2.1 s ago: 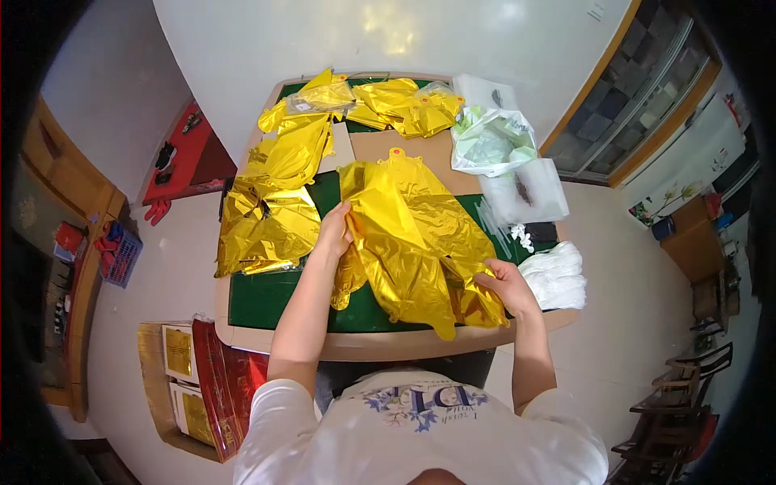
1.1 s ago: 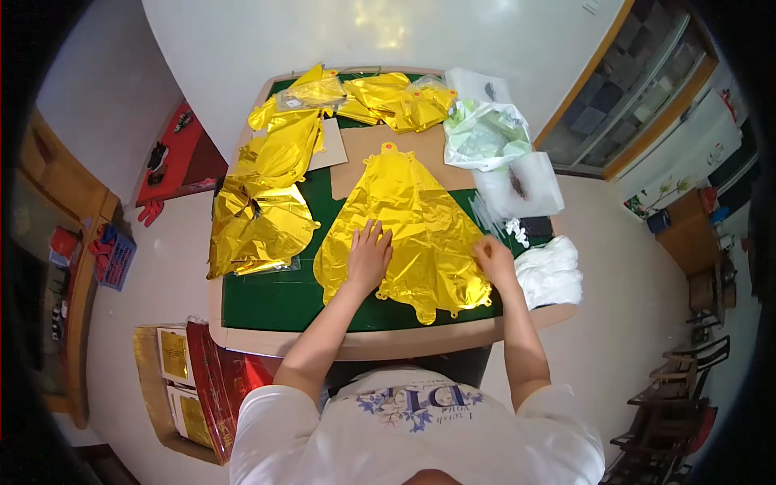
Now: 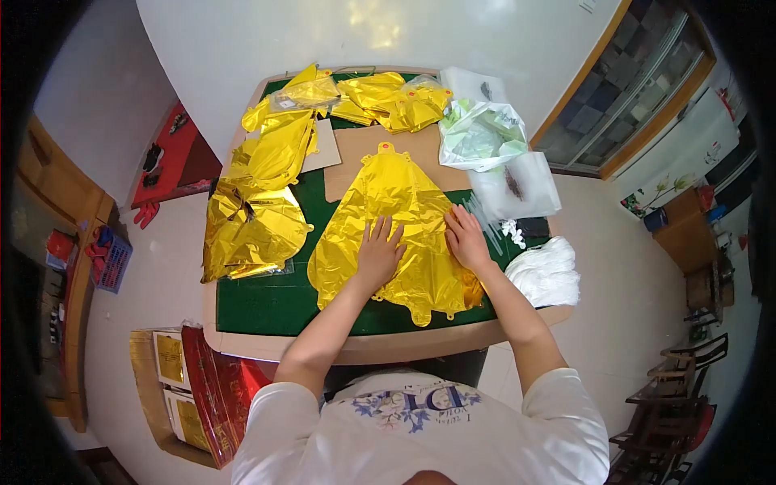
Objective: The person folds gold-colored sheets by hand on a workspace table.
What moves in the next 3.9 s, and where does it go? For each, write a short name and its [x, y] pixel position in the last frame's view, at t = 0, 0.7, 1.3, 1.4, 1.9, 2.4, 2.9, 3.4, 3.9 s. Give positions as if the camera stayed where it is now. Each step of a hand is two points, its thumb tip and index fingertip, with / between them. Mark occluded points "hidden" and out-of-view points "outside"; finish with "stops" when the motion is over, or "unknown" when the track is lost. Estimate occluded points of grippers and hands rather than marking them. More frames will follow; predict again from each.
left hand: [404, 247]/[401, 225] [416, 225]/[413, 203] unknown

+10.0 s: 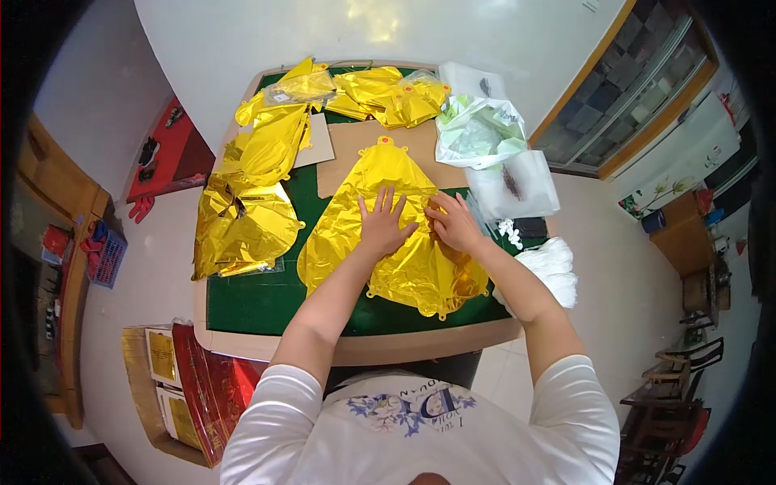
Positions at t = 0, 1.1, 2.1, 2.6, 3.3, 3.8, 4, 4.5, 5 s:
right hand: [437, 222]/[428, 211] [436, 223]/[428, 211] [442, 203]/[450, 194] [443, 214]/[440, 200] [431, 222]/[425, 205] [432, 218]/[432, 203] [426, 220]/[422, 204] stops

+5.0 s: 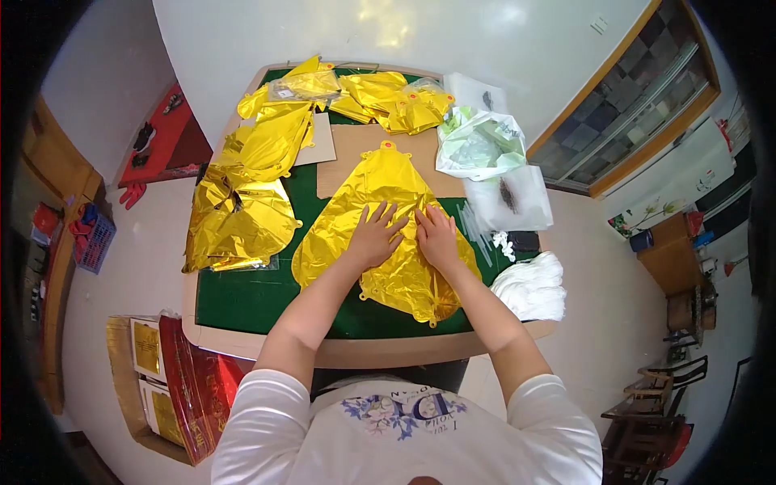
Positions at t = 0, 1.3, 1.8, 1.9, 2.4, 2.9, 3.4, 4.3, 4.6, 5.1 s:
right hand: [421, 226]/[419, 211] [458, 268]/[465, 261] [452, 276]/[444, 262] [447, 279]/[439, 263] [440, 281]/[431, 264] [434, 290]/[422, 276] [431, 274]/[422, 259] [423, 307]/[435, 283] [439, 304]/[434, 289] [424, 287]/[421, 267]

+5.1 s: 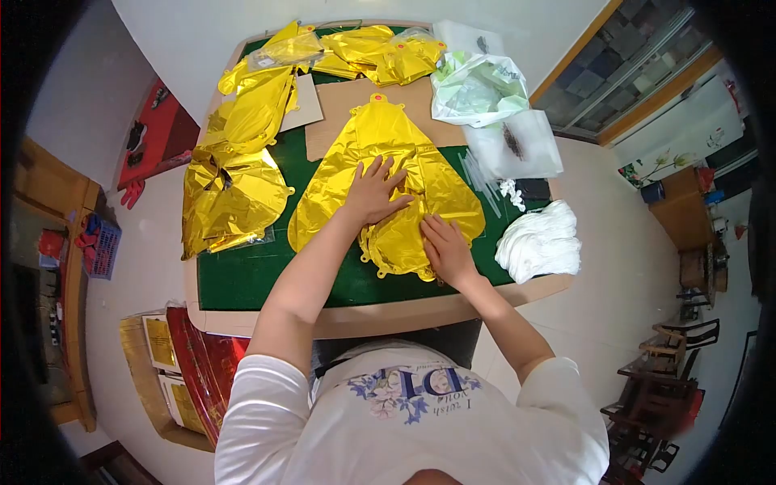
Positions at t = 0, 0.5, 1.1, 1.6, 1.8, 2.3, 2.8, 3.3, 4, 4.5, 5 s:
right hand: [429, 244]/[423, 223] [424, 245]/[420, 223] [451, 239]/[454, 234] [443, 260]/[441, 232] [431, 256]/[425, 235] [435, 248]/[427, 226] [425, 256]/[423, 230] [428, 304]/[424, 280] [427, 245]/[419, 228] [422, 210]/[423, 189] [420, 212]/[421, 190]

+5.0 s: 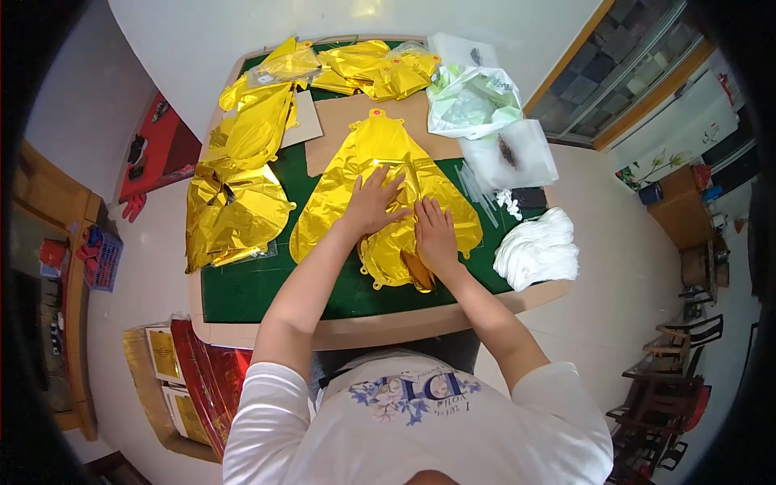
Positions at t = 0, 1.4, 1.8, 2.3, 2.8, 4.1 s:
left hand: [409, 215]/[402, 178] [410, 207]/[414, 189] [409, 206]/[414, 188] [414, 198]/[417, 183] [416, 197]/[416, 175] [412, 254]/[410, 208]

